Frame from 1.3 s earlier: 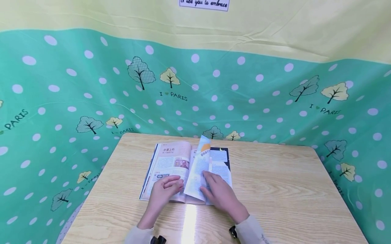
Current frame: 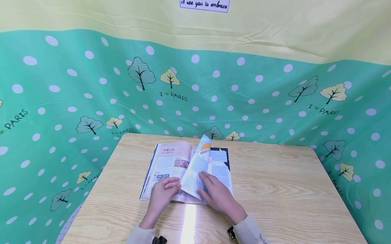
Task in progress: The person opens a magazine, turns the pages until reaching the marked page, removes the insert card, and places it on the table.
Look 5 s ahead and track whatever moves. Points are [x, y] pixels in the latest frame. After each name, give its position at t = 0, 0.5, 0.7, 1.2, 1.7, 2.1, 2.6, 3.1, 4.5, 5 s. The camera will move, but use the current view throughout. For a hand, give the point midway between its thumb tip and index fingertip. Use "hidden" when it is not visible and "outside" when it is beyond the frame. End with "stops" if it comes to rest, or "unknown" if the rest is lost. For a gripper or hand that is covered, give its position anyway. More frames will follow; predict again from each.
left hand: [177, 184] [163, 184] [155, 185] [141, 188] [137, 190] [137, 191] [136, 192] [137, 191] [144, 186] [157, 187]
right hand: [196, 182] [204, 178] [208, 176] [211, 172] [213, 169] [211, 170] [209, 172] [209, 174] [211, 171] [218, 172]

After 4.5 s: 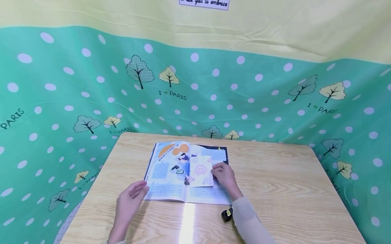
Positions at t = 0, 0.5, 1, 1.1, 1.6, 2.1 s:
white and pink insert card: [201, 171] [208, 171] [230, 173] [236, 174] [252, 175] [258, 176]
left hand: [143, 185] [156, 186] [161, 187] stops
right hand: [210, 170] [218, 171] [241, 172] [246, 174] [263, 176] [270, 176]

